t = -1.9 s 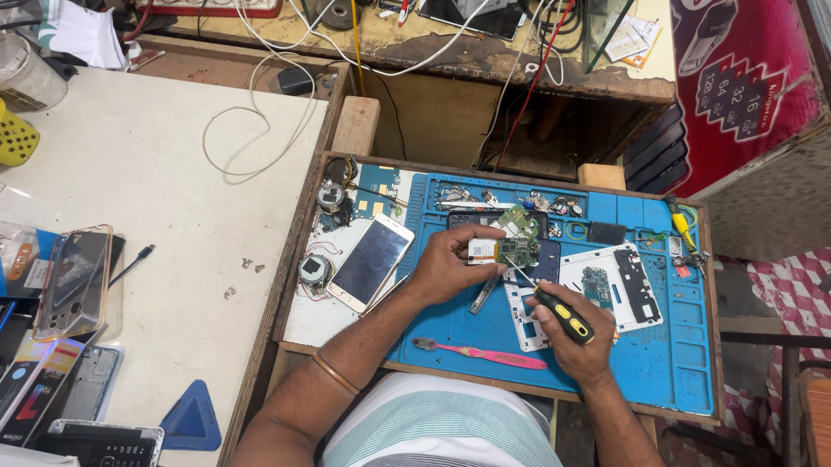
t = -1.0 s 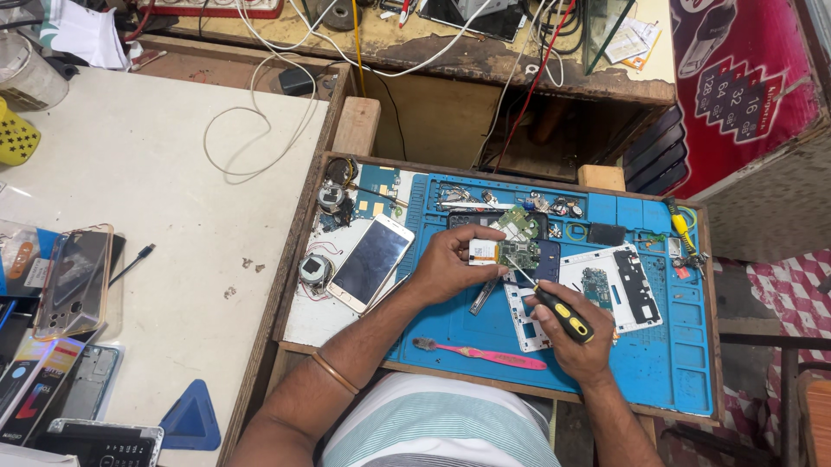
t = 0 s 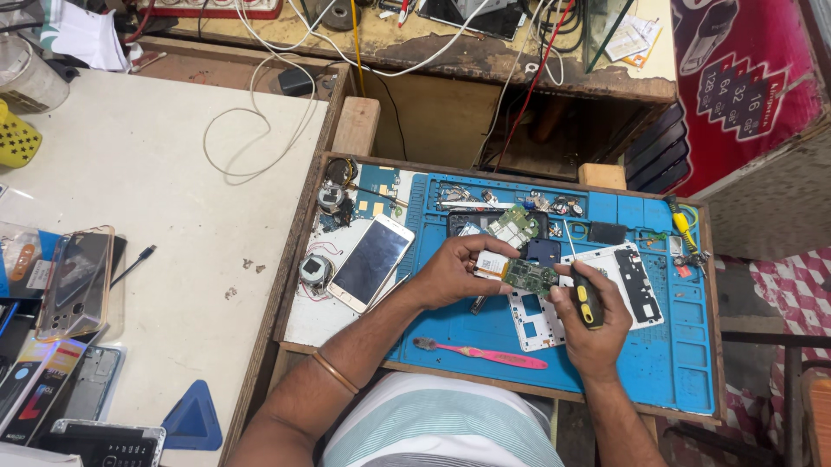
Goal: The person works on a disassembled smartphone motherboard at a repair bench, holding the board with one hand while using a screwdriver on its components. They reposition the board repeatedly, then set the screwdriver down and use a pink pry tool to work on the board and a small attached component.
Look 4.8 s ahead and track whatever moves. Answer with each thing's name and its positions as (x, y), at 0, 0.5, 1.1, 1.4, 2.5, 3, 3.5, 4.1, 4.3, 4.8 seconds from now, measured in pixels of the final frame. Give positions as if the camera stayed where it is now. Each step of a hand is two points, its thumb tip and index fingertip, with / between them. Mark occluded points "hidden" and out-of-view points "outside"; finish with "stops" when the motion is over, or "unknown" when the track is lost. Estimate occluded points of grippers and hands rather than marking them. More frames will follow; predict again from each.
green circuit board with attached white component: (522, 274) (524, 277) (525, 277) (525, 276) (521, 275) (521, 275) (522, 272) (522, 274) (522, 274) (508, 248)
black and yellow screwdriver: (580, 284) (572, 288) (579, 284) (580, 285) (569, 285) (569, 283) (569, 282) (569, 282) (569, 283) (560, 303)
left hand: (506, 292)/(516, 256) (507, 270)/(518, 257) (507, 272)/(517, 259) (507, 270)/(516, 258) (505, 272)/(514, 257) (505, 272)/(514, 259) (508, 289)/(519, 256) (510, 295)/(521, 256) (514, 289)/(521, 257) (493, 249)/(500, 231)
right hand: (558, 293)/(577, 265) (551, 297)/(566, 271) (550, 297)/(576, 267) (551, 298)/(577, 268) (540, 302)/(565, 269) (539, 301)/(563, 266) (540, 298)/(565, 264) (540, 299)/(565, 265) (540, 299)/(565, 265) (540, 307)/(552, 283)

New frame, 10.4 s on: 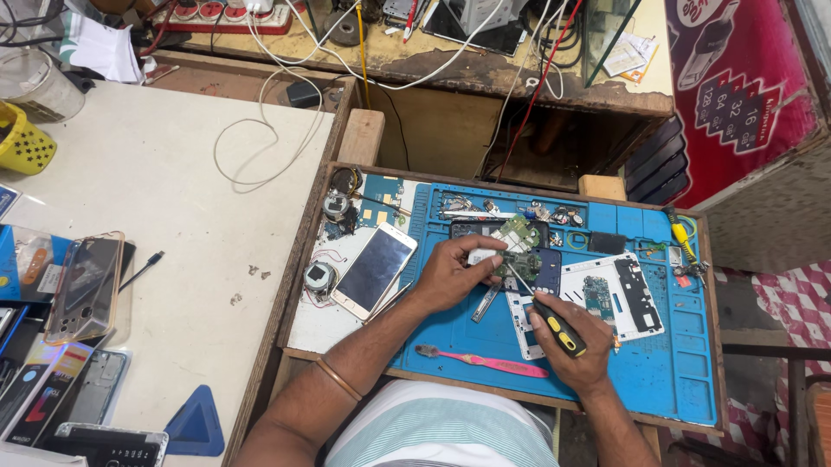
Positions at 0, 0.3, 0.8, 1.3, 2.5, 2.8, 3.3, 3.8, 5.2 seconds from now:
green circuit board with attached white component: (512, 263) (516, 270) (513, 265) (509, 255) (523, 286) (523, 285) (522, 286) (521, 287) (510, 256)
black and yellow screwdriver: (548, 314) (547, 314) (545, 315) (582, 306) (566, 297) (568, 297) (568, 296) (568, 296) (566, 314)
left hand: (498, 262)/(506, 249) (502, 266)/(511, 253) (498, 262)/(507, 250) (490, 253)/(500, 238) (509, 286)/(521, 263) (510, 301)/(523, 265) (510, 305)/(524, 264) (509, 309)/(520, 272) (493, 256)/(502, 239)
right hand: (534, 317)/(540, 292) (535, 317)/(539, 292) (533, 318)/(537, 293) (564, 307)/(576, 287) (533, 315)/(556, 281) (536, 314)/(559, 282) (536, 315)/(559, 281) (535, 317)/(557, 282) (547, 324)/(557, 291)

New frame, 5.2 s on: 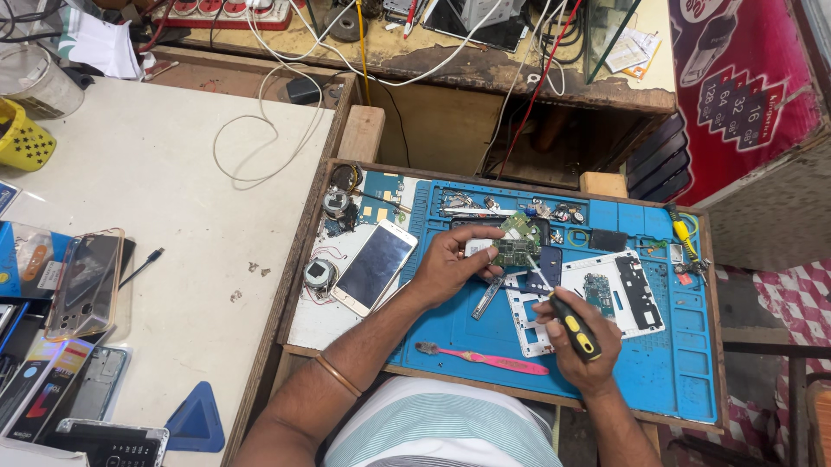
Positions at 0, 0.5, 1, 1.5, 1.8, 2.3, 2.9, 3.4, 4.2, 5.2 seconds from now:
green circuit board with attached white component: (510, 253) (511, 256) (512, 258) (514, 263) (511, 258) (516, 274) (519, 284) (523, 282) stops
black and yellow screwdriver: (566, 311) (558, 309) (548, 317) (547, 310) (546, 317) (585, 296) (568, 297) stops
left hand: (493, 253)/(502, 236) (494, 256)/(503, 240) (495, 257)/(506, 241) (498, 262)/(509, 247) (495, 257)/(505, 242) (501, 269)/(512, 250) (502, 274)/(514, 265) (506, 281)/(519, 263) (506, 276)/(520, 263) (508, 288)/(522, 260)
right hand: (547, 321)/(558, 288) (542, 313)/(551, 286) (534, 317)/(540, 292) (533, 315)/(541, 290) (535, 319)/(540, 295) (551, 306)/(579, 279) (532, 315)/(558, 283) (541, 310)/(563, 277) stops

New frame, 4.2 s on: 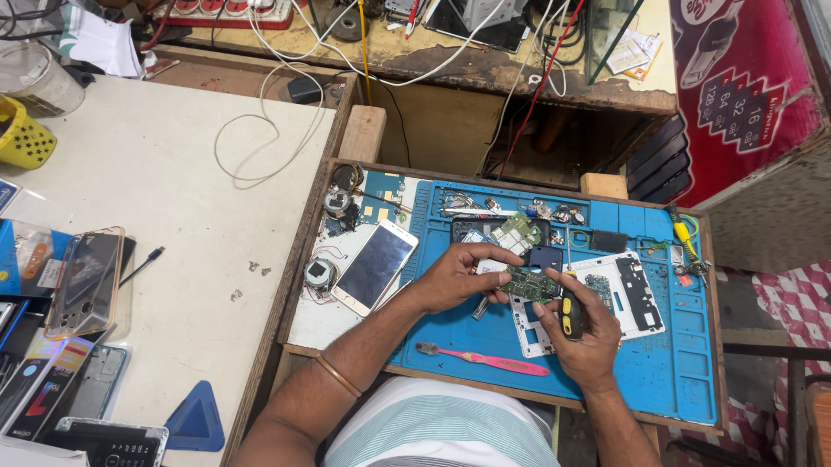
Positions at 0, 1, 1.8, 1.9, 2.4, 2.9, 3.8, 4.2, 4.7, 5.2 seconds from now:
green circuit board with attached white component: (523, 282) (523, 279) (524, 279) (525, 280) (524, 281) (522, 281) (522, 281) (522, 282) (508, 258) (512, 263)
black and yellow screwdriver: (569, 293) (571, 294) (571, 292) (572, 291) (569, 294) (568, 294) (568, 294) (568, 294) (560, 315) (552, 311)
left hand: (506, 276)/(520, 264) (508, 288)/(522, 261) (508, 295)/(525, 260) (508, 292)/(524, 260) (506, 270)/(522, 259) (505, 272)/(519, 261) (505, 272)/(519, 263) (504, 275)/(519, 266) (492, 254)/(503, 238) (495, 258)/(507, 247)
right hand: (539, 309)/(561, 276) (540, 309)/(563, 276) (541, 308)/(563, 275) (541, 308)/(563, 275) (539, 308)/(561, 276) (538, 310)/(560, 277) (537, 310)/(560, 277) (537, 309)/(559, 276) (542, 322)/(555, 289) (538, 315)/(546, 289)

